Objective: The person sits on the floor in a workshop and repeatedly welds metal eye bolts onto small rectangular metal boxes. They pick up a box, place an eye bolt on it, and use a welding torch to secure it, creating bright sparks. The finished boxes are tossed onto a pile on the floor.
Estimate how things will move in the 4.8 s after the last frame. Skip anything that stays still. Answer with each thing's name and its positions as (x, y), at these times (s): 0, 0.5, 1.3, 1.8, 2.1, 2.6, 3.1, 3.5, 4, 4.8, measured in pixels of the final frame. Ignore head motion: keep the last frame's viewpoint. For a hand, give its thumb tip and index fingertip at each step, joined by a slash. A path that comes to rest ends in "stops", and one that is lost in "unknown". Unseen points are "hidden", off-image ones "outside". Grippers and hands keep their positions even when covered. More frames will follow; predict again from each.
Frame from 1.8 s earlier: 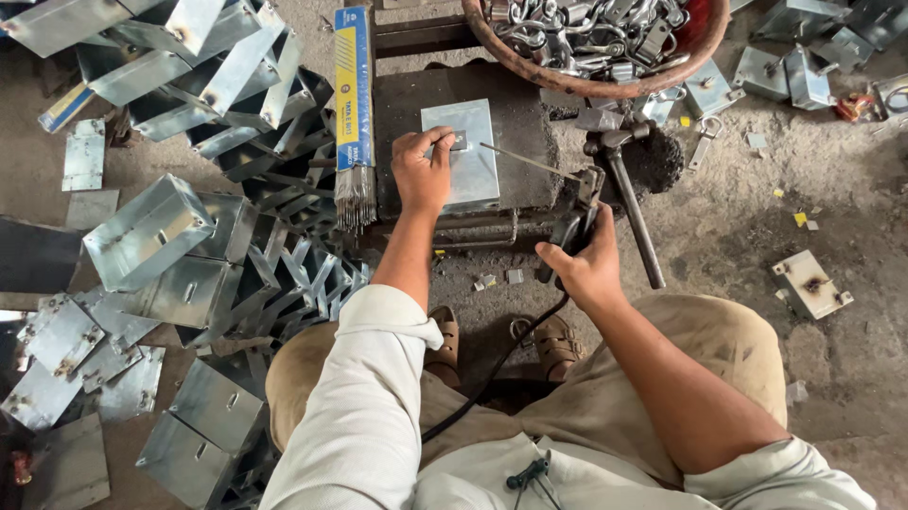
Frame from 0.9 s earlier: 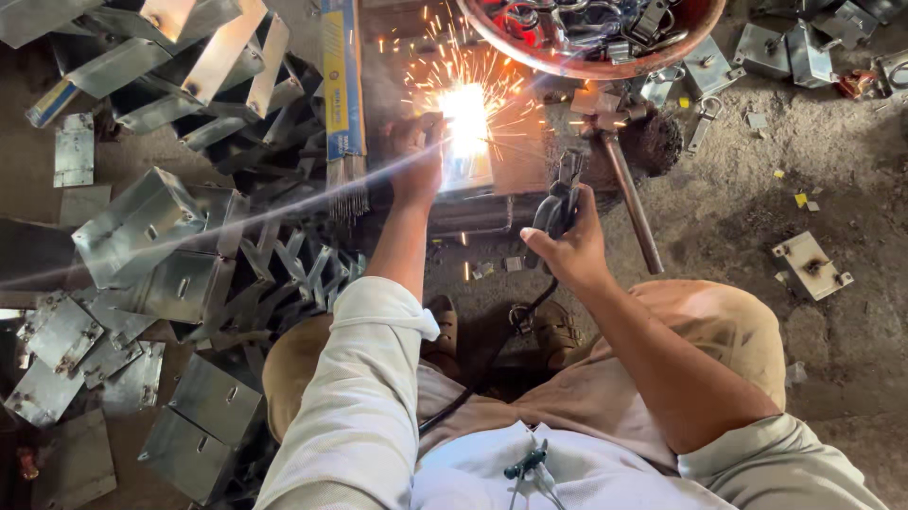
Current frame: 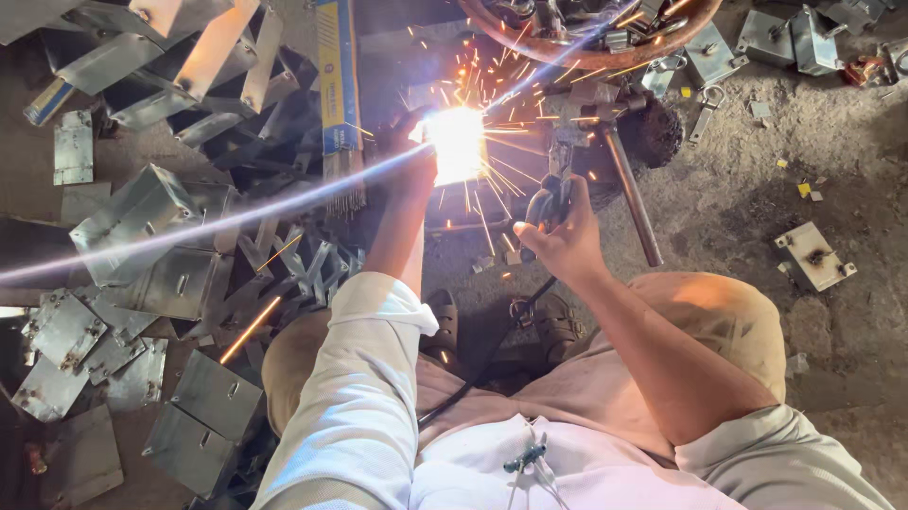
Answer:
welding electrode holder: (552, 197) (619, 176) (629, 197) (630, 198) (604, 195) (584, 199) (582, 199) (580, 199) (580, 204) (458, 269)
metal box with welded ring bolt: (451, 137) (451, 137) (429, 156) (460, 156) (466, 172) (469, 163) (470, 160) (468, 157) (472, 160) (454, 148)
left hand: (432, 118)/(430, 110) (387, 138)/(345, 131) (384, 218)/(437, 186) (432, 205)/(415, 171) (427, 227)/(402, 145) (428, 222)/(410, 137) (429, 217)/(410, 135) (428, 217)/(410, 132) (430, 216)/(413, 132) (529, 315)/(518, 284)
right hand: (521, 224)/(550, 190) (585, 188)/(616, 163) (612, 193)/(639, 169) (608, 202)/(639, 169) (584, 208)/(616, 170) (565, 218)/(591, 182) (562, 214)/(587, 180) (564, 215)/(586, 183) (565, 216)/(586, 183) (446, 285)/(453, 229)

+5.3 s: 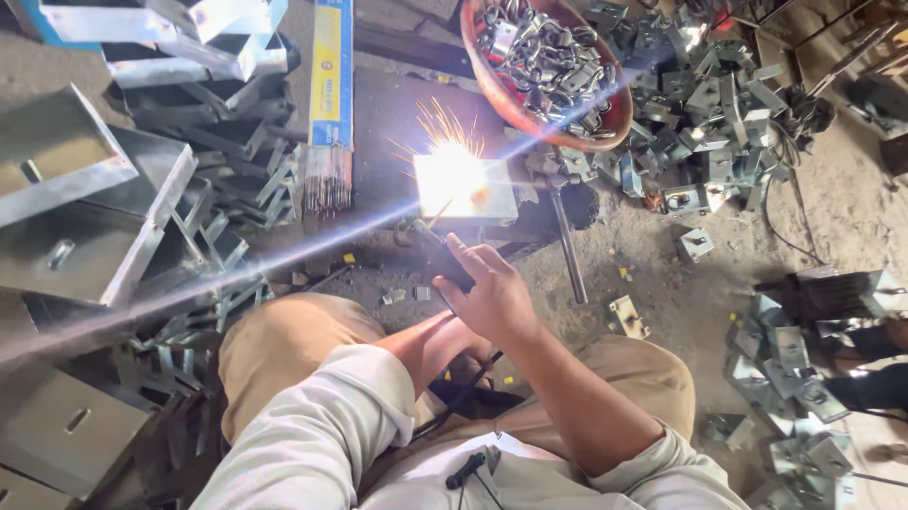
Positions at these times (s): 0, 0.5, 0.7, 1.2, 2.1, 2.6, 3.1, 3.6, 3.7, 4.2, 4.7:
welding electrode holder: (448, 262) (415, 253) (415, 258) (417, 262) (694, 294) (708, 393) (727, 393) stops
metal box with welded ring bolt: (464, 188) (464, 188) (464, 188) (464, 188) (464, 188) (481, 169) (678, 274) outside outside hidden hidden
slotted metal box: (68, 422) (68, 422) (68, 422) (68, 422) (68, 422) hidden hidden hidden hidden hidden outside
left hand: (499, 365)/(490, 334) (497, 370)/(492, 338) (498, 370)/(494, 337) (497, 367)/(496, 331) (489, 334)/(492, 293) (425, 209)/(441, 123) unknown
right hand: (439, 283)/(450, 235) (437, 275)/(452, 225) (438, 276)/(453, 227) (438, 275)/(455, 223) (716, 270)/(680, 260) (648, 391)/(632, 382) (603, 361)/(597, 375) (623, 366)/(613, 384) (637, 364)/(625, 382) (652, 278)/(641, 285) (544, 261)/(542, 269)

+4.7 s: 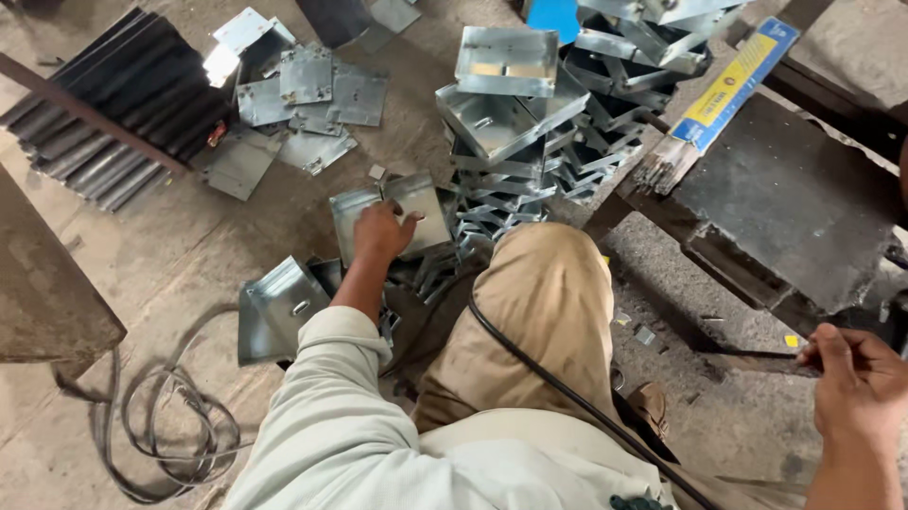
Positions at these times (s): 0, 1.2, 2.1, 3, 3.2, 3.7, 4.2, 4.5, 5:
slotted metal box: (363, 224) (813, 267) (770, 279) (762, 274) stops
metal ring bolt: hidden hidden hidden outside outside outside (775, 208) (788, 245) (775, 248)
metal ring bolt: hidden hidden hidden outside outside (782, 275) (823, 305) outside hidden
left hand: (421, 223)/(402, 216) (768, 261)/(750, 258) (752, 211)/(765, 205) outside outside outside (806, 194)/(794, 196) (817, 227)/(811, 225) (817, 226)/(797, 221)
right hand: (826, 335)/(816, 345) (798, 321)/(783, 329) (758, 316)/(771, 316) (806, 329)/(832, 326) (848, 342)/(876, 344) (793, 308)/(812, 324) (855, 344)/(881, 342) outside (868, 387)/outside

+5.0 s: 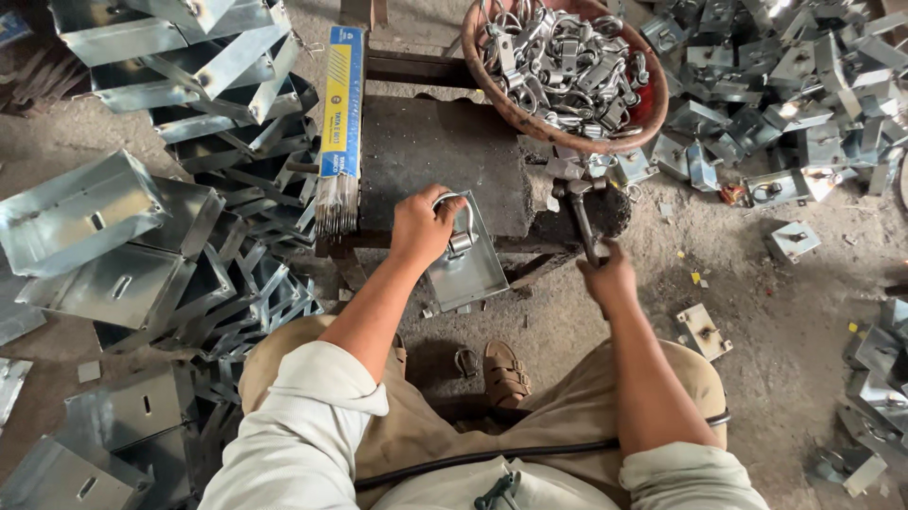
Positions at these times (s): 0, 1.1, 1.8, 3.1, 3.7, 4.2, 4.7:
welding electrode holder: hidden hidden hidden hidden (781, 266) (545, 252) (519, 262)
slotted metal box: (463, 255) (453, 255) (461, 251) (429, 185) stops
metal ring bolt: (455, 229) (443, 233) (454, 233) (431, 173) stops
metal-handled hammer: (585, 227) (528, 261) (545, 257) (579, 245) stops
left hand: (464, 198)/(453, 199) (451, 207)/(447, 195) (443, 205)/(442, 198) (428, 167)/(424, 161) (430, 167)/(427, 158) (421, 168)/(416, 162) (419, 170)/(413, 162)
right hand: (584, 259)/(604, 239) (541, 322)/(542, 309) (555, 304)/(563, 289) (676, 380)/(665, 385) (810, 276)/(766, 257) (499, 266)/(533, 250) (472, 278)/(512, 249)

